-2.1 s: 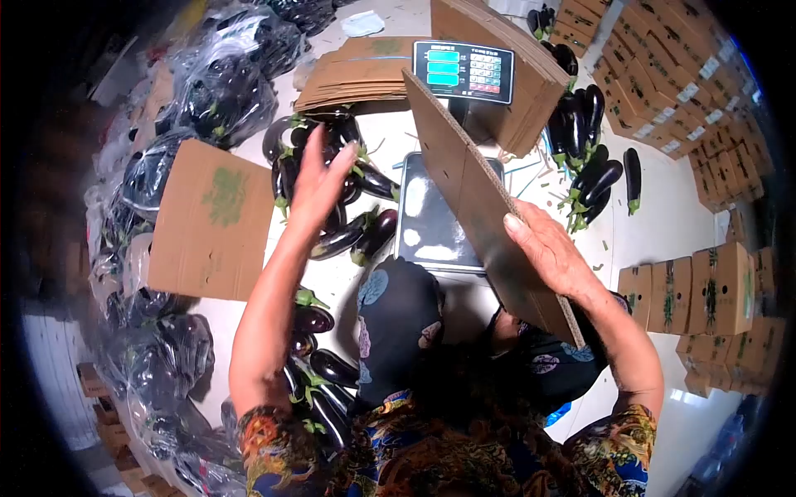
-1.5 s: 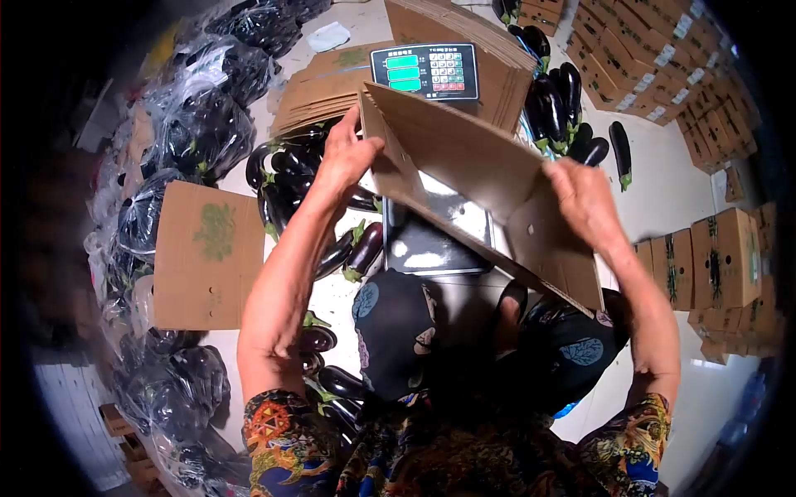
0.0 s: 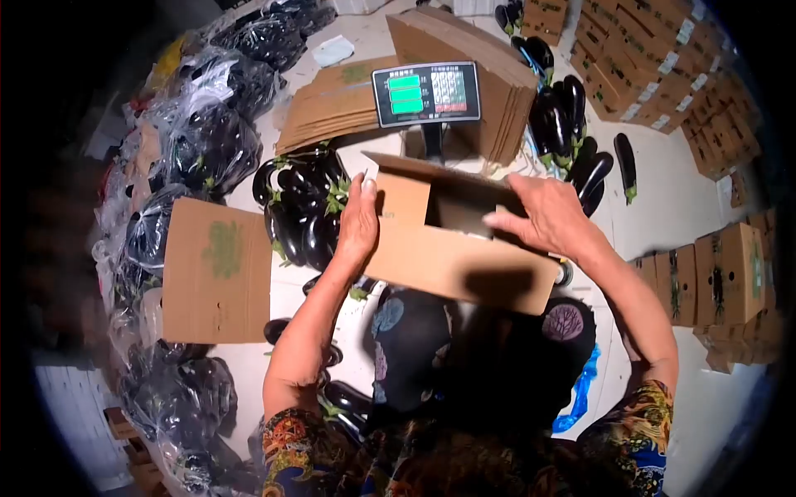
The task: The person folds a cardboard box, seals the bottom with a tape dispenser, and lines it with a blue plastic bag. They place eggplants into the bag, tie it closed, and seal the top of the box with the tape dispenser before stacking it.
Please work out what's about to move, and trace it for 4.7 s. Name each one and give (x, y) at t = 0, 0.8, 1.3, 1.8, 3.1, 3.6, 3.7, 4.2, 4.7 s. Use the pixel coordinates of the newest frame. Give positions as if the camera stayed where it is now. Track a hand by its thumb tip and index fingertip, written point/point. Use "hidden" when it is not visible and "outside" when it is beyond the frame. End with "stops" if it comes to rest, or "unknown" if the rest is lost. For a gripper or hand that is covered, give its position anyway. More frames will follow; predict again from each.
cardboard box: (458, 236) (467, 239) (529, 253) (494, 247) (478, 247) (474, 255) (479, 257) (490, 260) (476, 257)
yellow tape dispenser: (562, 271) (562, 271) (562, 271) (562, 271) (629, 227) (628, 226) (636, 236) (655, 335) (643, 256)
left hand: (370, 183)/(359, 173) (401, 182)/(394, 175) (402, 177)/(394, 166) (382, 171)/(383, 179) (396, 184)/(394, 186) (388, 187)/(389, 181) (385, 184)/(384, 190) (392, 171)/(388, 170) (395, 185)/(394, 185)
right hand: (493, 221)/(521, 193) (490, 219)/(510, 180) (489, 240)/(509, 192) (598, 285)/(602, 283) (636, 242)/(628, 227) (629, 239)/(620, 208) (637, 248)/(631, 210) (653, 335)/(650, 330) (644, 272)/(644, 238)

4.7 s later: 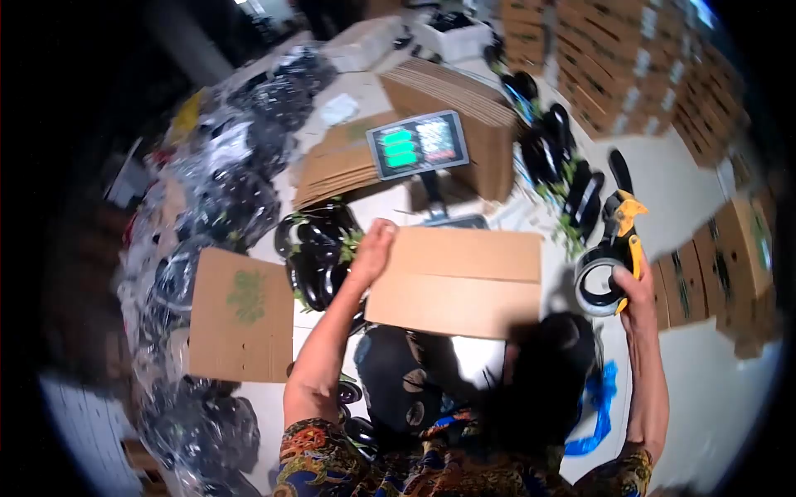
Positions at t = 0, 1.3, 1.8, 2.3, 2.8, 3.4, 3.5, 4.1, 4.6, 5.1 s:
cardboard box: (455, 281) (426, 289) (425, 286) (429, 286) (424, 285) (403, 294) stops
yellow tape dispenser: (612, 255) (433, 251) (437, 243) (417, 243) (400, 251) (398, 248) (399, 248) (402, 251) (405, 253) (395, 256)
left hand: (390, 229)/(391, 229) (186, 225)/(183, 224) (391, 239)/(384, 218) (388, 234)/(389, 223) (387, 235)/(387, 225) (382, 245)/(404, 248) (378, 247)/(401, 246) (379, 256)/(407, 258) (401, 255)/(413, 256) (401, 261)/(415, 260)
right hand: (618, 270)/(616, 239) (462, 278)/(469, 233) (467, 268)/(474, 225) (453, 264)/(459, 226) (441, 271)/(447, 232) (441, 272)/(446, 229) (443, 271)/(446, 229) (447, 278)/(449, 229) (446, 281)/(453, 230) (434, 278)/(448, 226)

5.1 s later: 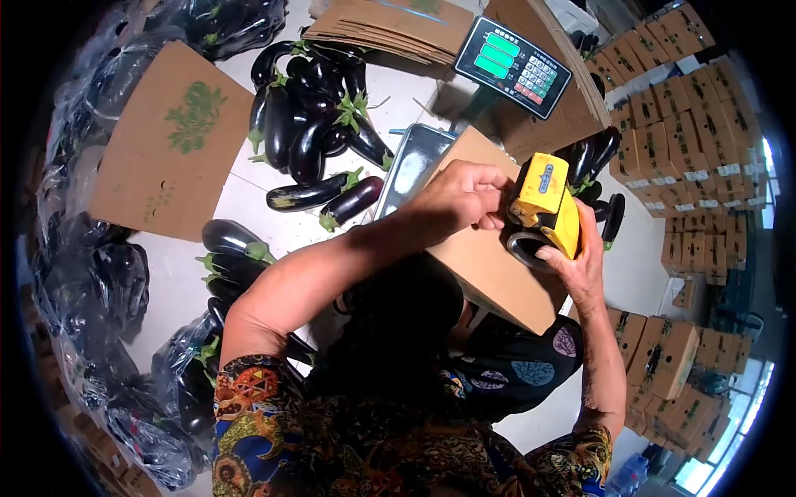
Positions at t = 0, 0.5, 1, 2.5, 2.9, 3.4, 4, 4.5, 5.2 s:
cardboard box: (495, 248) (495, 248) (495, 248) (462, 212) (465, 218) (456, 211) (453, 209) stops
yellow tape dispenser: (542, 209) (531, 198) (533, 205) (508, 194) (511, 196) (522, 203) (533, 206) (534, 206) (539, 208)
left hand: (504, 199)/(513, 206) (465, 166)/(474, 173) (369, 119)/(373, 122) (442, 131)/(452, 128) (446, 124)/(461, 133) (398, 107)/(417, 117) (423, 159)/(421, 159) (426, 166)/(430, 161) (425, 162)/(430, 156)
right hand: (540, 248)/(565, 197) (518, 263)/(556, 193) (529, 260)/(564, 203) (516, 231)/(540, 189) (520, 232)/(544, 189) (524, 238)/(550, 194) stops

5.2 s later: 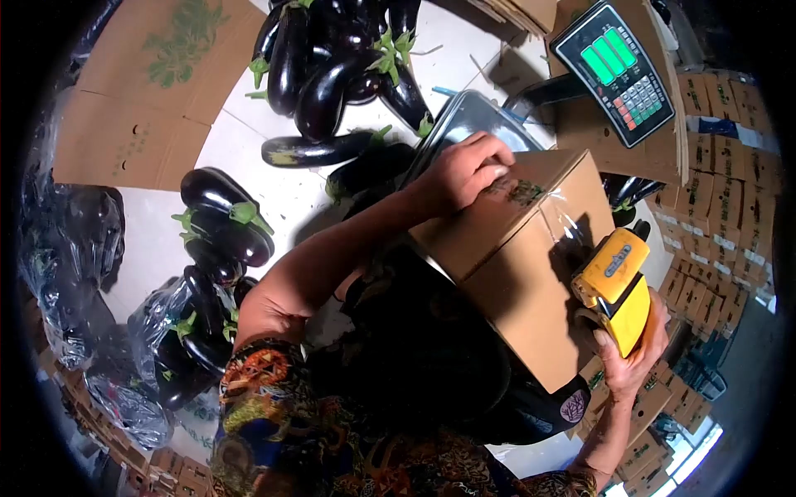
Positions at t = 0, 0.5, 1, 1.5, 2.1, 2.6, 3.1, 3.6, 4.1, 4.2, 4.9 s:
cardboard box: (522, 255) (538, 290) (553, 277) (539, 269) (526, 254) (519, 244) (513, 241) (506, 238) (476, 199) (486, 195) (526, 278)
yellow tape dispenser: (613, 290) (617, 288) (616, 362) (615, 379) (563, 343) (557, 354) (561, 304) (546, 324) stops
crumpled blue plastic bag: hidden hidden (477, 145) hidden hidden hidden hidden hidden hidden hidden (421, 162)
left hand: (497, 172)/(504, 164) (601, 194)/(605, 164) (609, 193)/(598, 149) (612, 193)/(598, 154) (616, 197)/(597, 157) (614, 199)/(600, 161) (615, 194)/(600, 159) (616, 189)/(596, 156) (565, 101)/(535, 85) (534, 78)/(511, 77) (366, 163)/(363, 101)
right hand: (597, 332)/(639, 288) (600, 329)/(642, 289) (602, 387)/(630, 364) (599, 395)/(623, 378) (547, 354)/(569, 344) (545, 366)/(564, 359) (548, 311)/(555, 299) (572, 305)/(580, 296) (562, 264)/(548, 249) (583, 278)/(568, 264) (489, 404)/(486, 391)

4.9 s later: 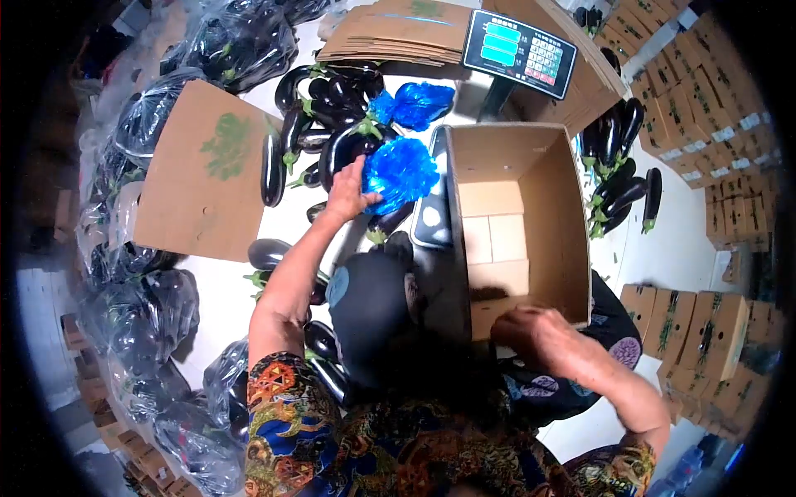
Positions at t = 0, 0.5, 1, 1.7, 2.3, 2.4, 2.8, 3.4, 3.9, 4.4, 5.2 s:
cardboard box: (516, 230) (498, 236) (498, 236) (498, 236) (498, 236) (498, 236) (498, 236) (498, 236) (504, 240) (495, 245) (510, 224)
long blue plastic bag: (599, 374) (599, 374) (599, 374) (599, 374) (599, 374) (599, 374) (599, 374) (599, 374) hidden hidden (560, 380)
crumpled blue plastic bag: (400, 174) (431, 80) (642, 352) hidden hidden hidden (542, 439) stops
crumpled blue plastic bag: (417, 106) (417, 106) (417, 106) (417, 106) (420, 111) (420, 103) (638, 236) (526, 442) stops
left hand: (376, 197)/(360, 156) (390, 97)/(381, 83) (623, 339)/(635, 321) (380, 95)/(374, 85) (409, 95)/(399, 93) (415, 81)/(406, 78) (649, 317)/(659, 314) (539, 180)/(533, 131) (462, 186)/(463, 176) (455, 197)/(455, 203) (385, 174)/(384, 171)
right hand: (519, 342)/(510, 329) (581, 319)/(584, 283) (642, 361)/(648, 341) (552, 394)/(549, 389) (585, 323)/(582, 324) (596, 306)/(593, 307) (708, 292)/(706, 263) (608, 371)/(614, 358) (593, 217)/(576, 220) (546, 210)/(536, 211) (554, 391)/(561, 388)

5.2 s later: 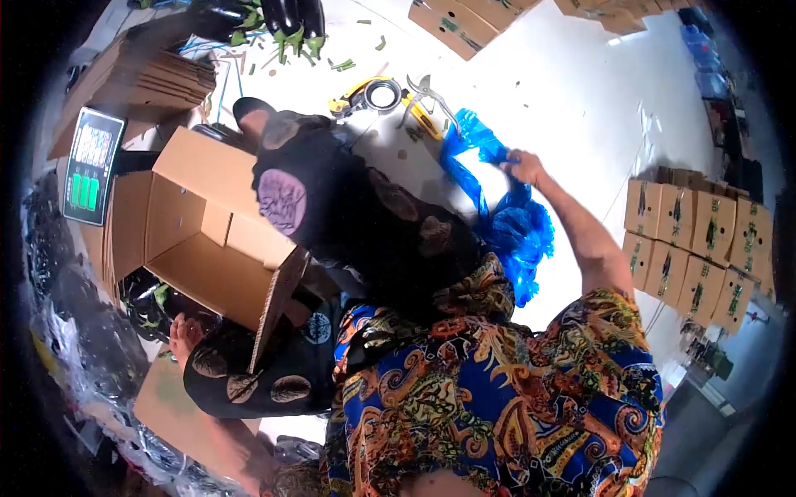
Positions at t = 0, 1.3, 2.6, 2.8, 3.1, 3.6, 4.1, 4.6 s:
long blue plastic bag: (479, 155) (135, 180) (147, 352) (159, 368) (163, 373) (141, 332) (133, 294) (156, 215)
left hand: (178, 318)/(179, 312) (157, 277)/(156, 259) (182, 302)/(174, 295) (144, 326)/(145, 326) (121, 348)/(126, 324) (101, 317)/(97, 302) (102, 335)/(101, 327) (128, 270)/(130, 271)

